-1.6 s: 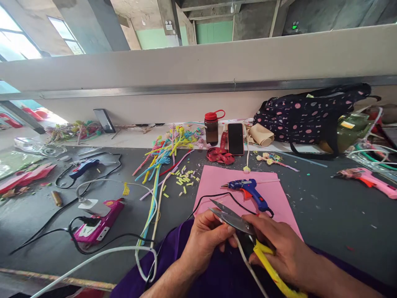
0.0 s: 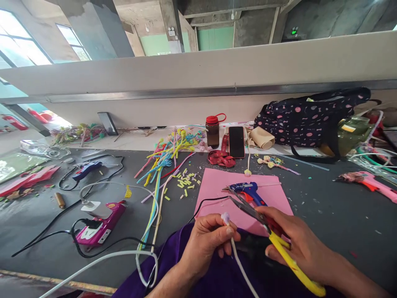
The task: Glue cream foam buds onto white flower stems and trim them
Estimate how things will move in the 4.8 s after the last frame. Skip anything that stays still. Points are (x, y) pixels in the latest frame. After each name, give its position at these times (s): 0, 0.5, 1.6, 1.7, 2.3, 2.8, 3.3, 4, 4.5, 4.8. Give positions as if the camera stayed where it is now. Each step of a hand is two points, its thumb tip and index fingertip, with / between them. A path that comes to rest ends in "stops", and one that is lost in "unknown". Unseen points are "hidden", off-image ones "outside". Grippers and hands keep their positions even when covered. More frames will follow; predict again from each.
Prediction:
yellow-handled scissors: (270, 234) (265, 232) (257, 240) (257, 240) (258, 241) (259, 238) (258, 237) (263, 234) (259, 236) (259, 236)
white flower stem with lilac tip: (238, 260) (240, 255) (247, 261) (247, 261) (246, 261) (245, 260) (245, 260) (241, 256) (241, 260) (241, 259)
right hand: (268, 246)/(255, 215) (265, 244)/(252, 215) (256, 254)/(250, 220) (255, 254)/(249, 220) (256, 254)/(250, 219) (258, 252)/(250, 218) (256, 252)/(250, 218) (263, 246)/(253, 215) (258, 248)/(251, 216) (258, 247)/(252, 217)

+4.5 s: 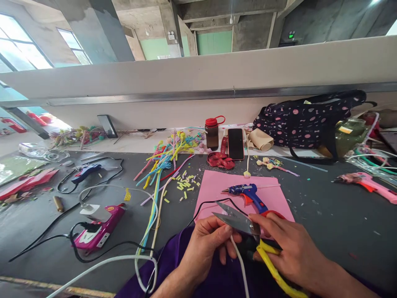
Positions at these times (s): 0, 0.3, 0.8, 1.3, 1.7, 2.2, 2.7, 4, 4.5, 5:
yellow-handled scissors: (259, 238) (259, 238) (260, 238) (259, 238) (260, 238) (259, 238) (261, 236) (285, 196) (289, 202) (292, 213)
white flower stem with lilac tip: (241, 262) (241, 262) (240, 262) (239, 262) (238, 262) (239, 262) (238, 259) (234, 266) (233, 282) (227, 285)
left hand: (232, 227)/(234, 236) (232, 227)/(233, 236) (232, 228)/(234, 236) (233, 227)/(234, 235) (232, 226)/(234, 233) (232, 227)/(234, 236) (231, 226)/(234, 233) (231, 227)/(237, 228) (236, 240)/(242, 240) (240, 243)/(243, 249)
right hand: (258, 251)/(251, 218) (258, 250)/(251, 219) (260, 250)/(251, 219) (260, 251)/(251, 219) (259, 251)/(252, 219) (259, 251)/(251, 219) (262, 247)/(252, 218) (290, 200)/(287, 184) (298, 200)/(294, 190) (249, 243)/(239, 226)

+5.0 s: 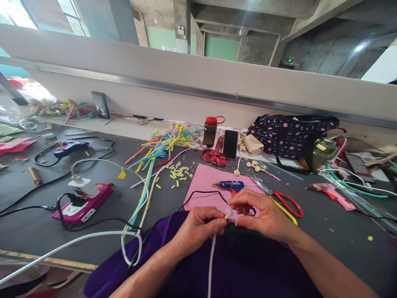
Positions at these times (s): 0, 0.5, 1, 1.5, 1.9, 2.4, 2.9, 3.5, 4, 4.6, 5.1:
white flower stem with lilac tip: (212, 255) (212, 251) (212, 253) (203, 245) (201, 245) (195, 249) (195, 249) (198, 243) (198, 244) (206, 218) (212, 208)
left hand: (227, 223)/(228, 229) (228, 223)/(230, 230) (228, 225)/(229, 233) (219, 214)/(211, 218) (221, 216)/(215, 219) (222, 215)/(216, 222) (221, 215)/(216, 220) (219, 213)/(213, 216) (216, 200)/(212, 205) (213, 184)/(210, 191) (220, 190)/(215, 197)
right hand: (235, 222)/(228, 209) (231, 222)/(225, 213) (232, 228)/(223, 215) (228, 207)/(223, 202) (222, 216)/(215, 200) (221, 219)/(218, 209) (223, 220)/(215, 207) (217, 212)/(215, 204) (239, 198)/(235, 201) (256, 200)/(252, 202) (256, 199)/(251, 197)

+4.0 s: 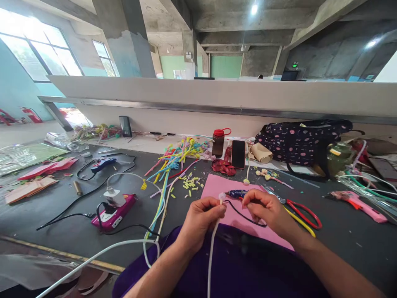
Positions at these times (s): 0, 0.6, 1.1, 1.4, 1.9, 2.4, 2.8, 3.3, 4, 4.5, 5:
white flower stem with lilac tip: (212, 247) (218, 224) (223, 214) (221, 217) (223, 225) (221, 244) (224, 238) (221, 234) (221, 234) (232, 233) (230, 236)
blue hot glue gun: (238, 194) (238, 194) (238, 194) (238, 194) (238, 194) (238, 194) (238, 194) (246, 195) (259, 188) (269, 185) (266, 196)
left hand: (225, 207)/(222, 211) (223, 191)/(220, 198) (230, 198)/(226, 204) (229, 195)/(225, 201) (233, 194)/(230, 201) (233, 197)/(232, 204) (231, 193)/(230, 200) (227, 191)/(227, 198) (225, 191)/(227, 197) (226, 195)/(229, 194) (224, 193)/(227, 195)
right hand: (248, 205)/(245, 207) (267, 208)/(263, 209) (267, 207)/(262, 205) (266, 205)/(264, 208) (271, 203)/(266, 206) (271, 204)/(268, 208) (269, 197)/(262, 196) (250, 202)/(256, 207) (264, 192)/(262, 193) (267, 201)/(264, 192) (265, 212)/(258, 208)

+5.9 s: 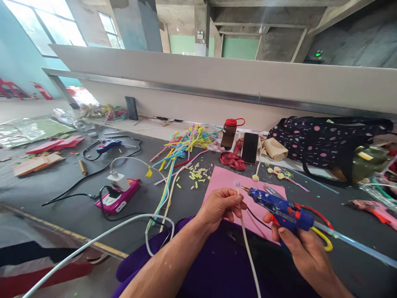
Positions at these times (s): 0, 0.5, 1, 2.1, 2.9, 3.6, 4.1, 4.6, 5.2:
white flower stem with lilac tip: (246, 242) (245, 239) (245, 237) (244, 237) (242, 238) (240, 237) (236, 235) (233, 232) (226, 223)
blue hot glue gun: (282, 211) (285, 209) (281, 210) (275, 210) (277, 208) (277, 208) (283, 200) (246, 193) hidden
left hand: (243, 197)/(241, 202) (243, 197)/(241, 201) (244, 197)/(240, 202) (244, 198)/(241, 202) (245, 199)/(241, 203) (245, 198)/(241, 203) (240, 193)/(236, 200) (242, 201)/(242, 208) (231, 198)/(236, 204)
right hand: (279, 230)/(270, 222) (283, 228)/(272, 216) (279, 229)/(271, 223) (273, 229)/(264, 220) (275, 226)/(268, 222) (274, 226)/(267, 224) (284, 211)/(271, 211) (252, 199)/(252, 195) (207, 182)/(203, 185)

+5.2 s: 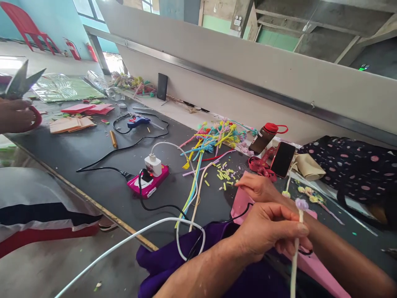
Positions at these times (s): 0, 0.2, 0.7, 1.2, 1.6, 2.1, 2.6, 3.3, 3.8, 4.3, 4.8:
white flower stem with lilac tip: (295, 252) (294, 245) (290, 241) (282, 241) (291, 264) (295, 275) (298, 277) (292, 275) (292, 277) (293, 279) (291, 275)
small cream foam bud: hidden hidden (228, 176) (264, 196) (315, 225) (316, 228) (301, 233) (301, 231) (306, 236) (306, 239) (308, 240)
left hand: (312, 226)/(304, 231) (308, 222)/(303, 227) (304, 219)/(299, 225) (286, 201)/(283, 210) (295, 213)/(290, 222) (304, 225)/(298, 234) (309, 229)/(301, 236) (309, 232)/(297, 237) (309, 236)/(298, 239) (311, 238)/(300, 242) (308, 238)/(300, 244)
right hand: (244, 186)/(239, 189) (234, 181)/(227, 183) (231, 178)/(229, 180) (266, 182)/(264, 181) (313, 226)/(313, 228) (319, 228)/(317, 226) (304, 228)/(299, 227) (307, 232)/(302, 234) (313, 238)/(306, 243) (313, 237)/(303, 243) (313, 243)/(309, 242)

